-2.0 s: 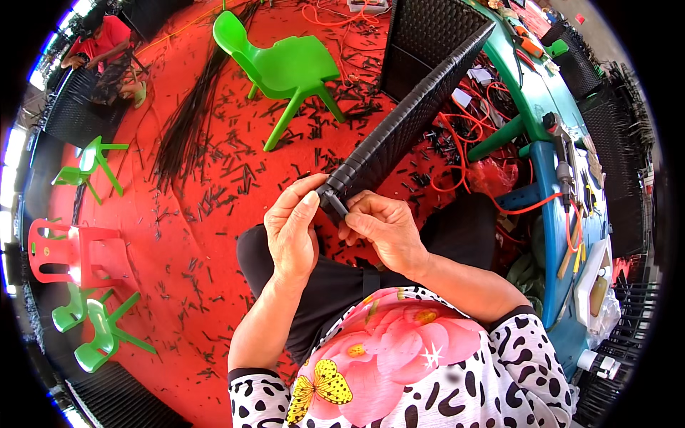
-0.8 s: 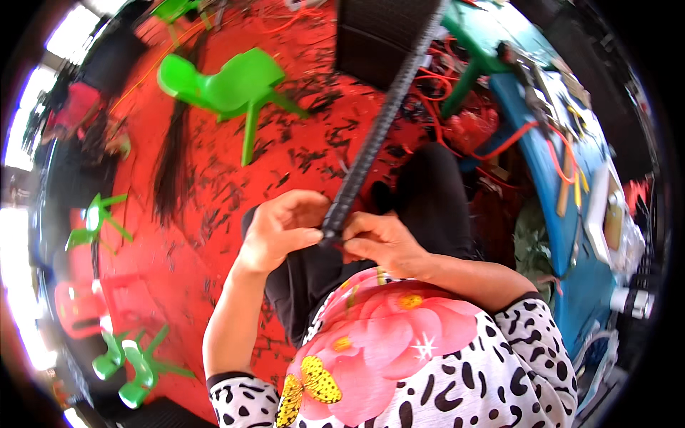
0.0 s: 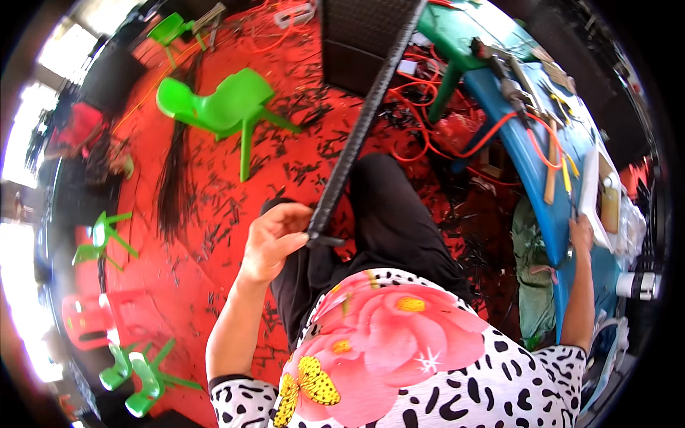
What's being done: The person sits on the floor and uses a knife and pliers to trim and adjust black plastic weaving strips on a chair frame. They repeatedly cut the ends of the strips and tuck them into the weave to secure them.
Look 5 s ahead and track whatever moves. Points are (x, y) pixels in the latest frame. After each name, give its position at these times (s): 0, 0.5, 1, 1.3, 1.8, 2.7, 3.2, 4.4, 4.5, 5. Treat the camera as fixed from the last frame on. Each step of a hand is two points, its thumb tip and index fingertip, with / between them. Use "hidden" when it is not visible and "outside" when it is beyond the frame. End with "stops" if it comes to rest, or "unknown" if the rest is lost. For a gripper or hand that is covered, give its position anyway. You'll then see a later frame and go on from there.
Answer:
black woven chair frame: (375, 102) (359, 113) (350, 118) (350, 120) (355, 120) (360, 124) (360, 126) (364, 126) (365, 126) (350, 119)
metal knife: (573, 219) (522, 237) (373, 242) (371, 242) (379, 252) (380, 255) (374, 247) (369, 257) (368, 257) (348, 259)
right hand: (574, 220)/(580, 221) (532, 215)/(526, 210) (385, 251)/(366, 233) (382, 249)/(364, 234) (384, 257)/(365, 243) (392, 258)/(373, 252) (384, 254)/(366, 239) (377, 263)/(362, 248) (375, 263)/(360, 248) (354, 269)/(340, 251)

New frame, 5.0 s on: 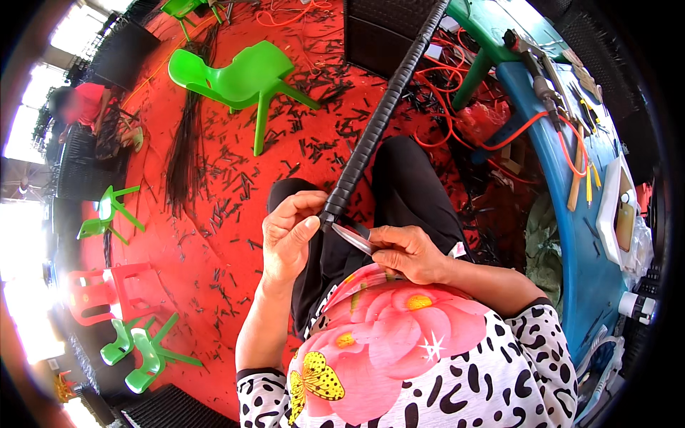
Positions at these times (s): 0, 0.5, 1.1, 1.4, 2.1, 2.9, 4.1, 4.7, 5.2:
black woven chair frame: (390, 98) (389, 94) (364, 86) (348, 86) (328, 86) (332, 78) (322, 87) stops
metal knife: (369, 248) (367, 242) (352, 224) (335, 232) (330, 208) (308, 208) (310, 207) (313, 209) (315, 210)
left hand: (315, 220)/(324, 199) (313, 219)/(322, 198) (291, 210)/(300, 190) (275, 207)/(284, 187) (285, 213)/(283, 192) (305, 216)/(290, 195) (309, 213)/(288, 195) (300, 206)/(289, 192) (307, 211)/(284, 198)
right hand: (375, 261)/(363, 241) (374, 252)/(364, 236) (357, 231)/(351, 220) (332, 242)/(327, 233) (333, 214)/(335, 203) (307, 210)/(306, 200) (313, 209)/(326, 206) (321, 212)/(329, 208) (319, 210)/(331, 209)

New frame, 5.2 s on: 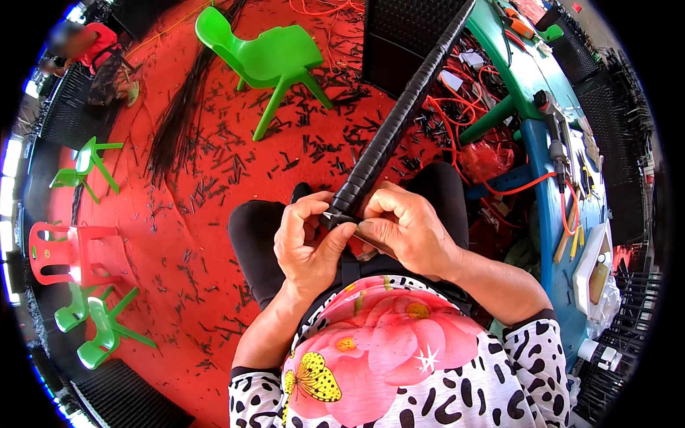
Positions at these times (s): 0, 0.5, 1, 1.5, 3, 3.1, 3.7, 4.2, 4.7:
black woven chair frame: (409, 102) (412, 104) (408, 106) (409, 105) (399, 110) (399, 112) (402, 112) stops
metal knife: (359, 226) (360, 235) (359, 234) (358, 234) (358, 236) (359, 237) (358, 234) (378, 245) (367, 236)
left hand: (351, 225)/(327, 206) (331, 217)/(336, 180) (339, 213)/(352, 178) (336, 208)/(351, 173) (319, 218)/(339, 162) (318, 219)/(337, 162) (318, 220)/(337, 160) (321, 221)/(336, 162) (326, 223)/(339, 164)
right hand: (362, 227)/(377, 228) (366, 232)/(377, 227) (365, 234)/(379, 228) (365, 234)/(371, 223) (366, 239)/(367, 224) (365, 239)/(366, 227) (358, 233)/(360, 225) (379, 237)/(381, 236) (378, 248)/(372, 242)

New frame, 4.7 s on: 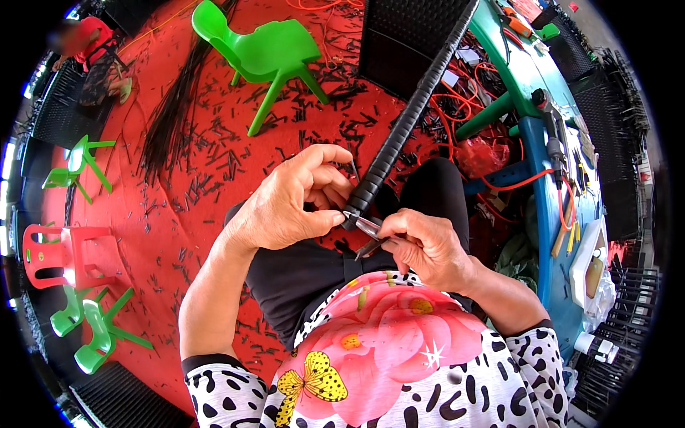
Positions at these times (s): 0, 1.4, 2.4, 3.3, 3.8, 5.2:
black woven chair frame: (415, 104) (410, 112) (410, 108) (408, 108) (406, 111) (400, 111)
metal knife: (377, 232) (396, 231) (381, 215) (378, 221) (370, 207) (373, 214)
left hand: (336, 219)/(348, 159) (337, 214)/(345, 154) (335, 212)/(338, 153) (339, 217)/(337, 157) (332, 210)/(342, 155) (333, 208)/(334, 166)
right hand: (388, 244)/(382, 238) (374, 238)/(371, 246) (359, 228)/(367, 227) (363, 223)/(369, 218) (363, 217)/(370, 211) (356, 220)/(366, 219)

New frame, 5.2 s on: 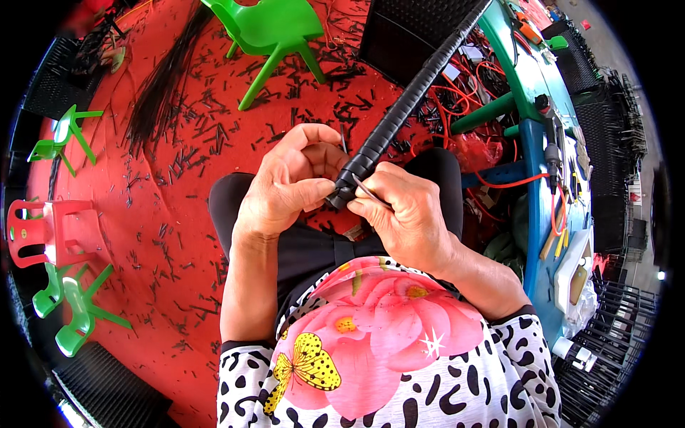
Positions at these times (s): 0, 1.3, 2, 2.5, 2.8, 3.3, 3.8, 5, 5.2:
black woven chair frame: (415, 91) (427, 100) (454, 100) (443, 90) (415, 83) (403, 73) (447, 76) stops
metal knife: (375, 197) (363, 213) (533, 249) (569, 287) hidden hidden hidden hidden (560, 293)
yellow and black needle-nose pliers: (574, 177) (574, 177) (574, 177) (574, 177) (574, 177) (573, 180) (572, 215) (552, 165) (455, 169)
left hand: (332, 186)/(336, 141) (309, 197)/(318, 178) (303, 194)/(306, 195) (279, 171)/(280, 174) (250, 187)/(257, 186) (264, 195)/(261, 196) (305, 190)/(294, 195) (311, 199)/(310, 199) (315, 197)/(315, 198)
right hand: (355, 201)/(367, 201) (343, 210)/(347, 208) (509, 210)/(502, 212) (547, 275)/(554, 279) (561, 227)/(563, 228) (567, 181)/(581, 184) (568, 201)/(567, 202) (563, 163)/(553, 160) (475, 179)/(474, 166)

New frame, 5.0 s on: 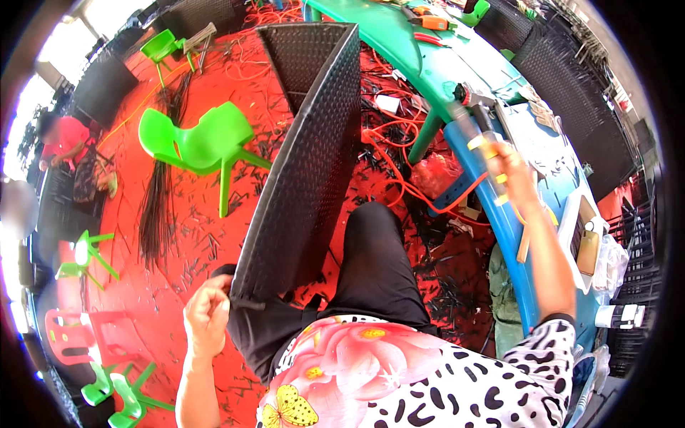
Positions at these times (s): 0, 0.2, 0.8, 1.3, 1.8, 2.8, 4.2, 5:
black woven chair frame: (305, 160) (296, 171) (262, 180) (259, 190) (250, 196) (263, 193) (259, 226) (266, 228)
yellow and black needle-nose pliers: (487, 158) (384, 219) (369, 223) (269, 257) (257, 258) (268, 258) (225, 188) (218, 194)
left hand: (226, 303)/(226, 303) (228, 301)/(230, 301) (237, 300)/(232, 298) (241, 307)/(231, 297) (255, 317)/(233, 294) (286, 291)/(245, 274) (220, 278)/(219, 289) (226, 290)/(227, 288)
right hand: (498, 149)/(485, 152) (408, 219)/(401, 208) (375, 251)/(384, 214) (311, 235)/(268, 219) (286, 220)/(252, 216) (291, 226)/(266, 220) (257, 200)/(233, 183) (247, 203)/(235, 180)

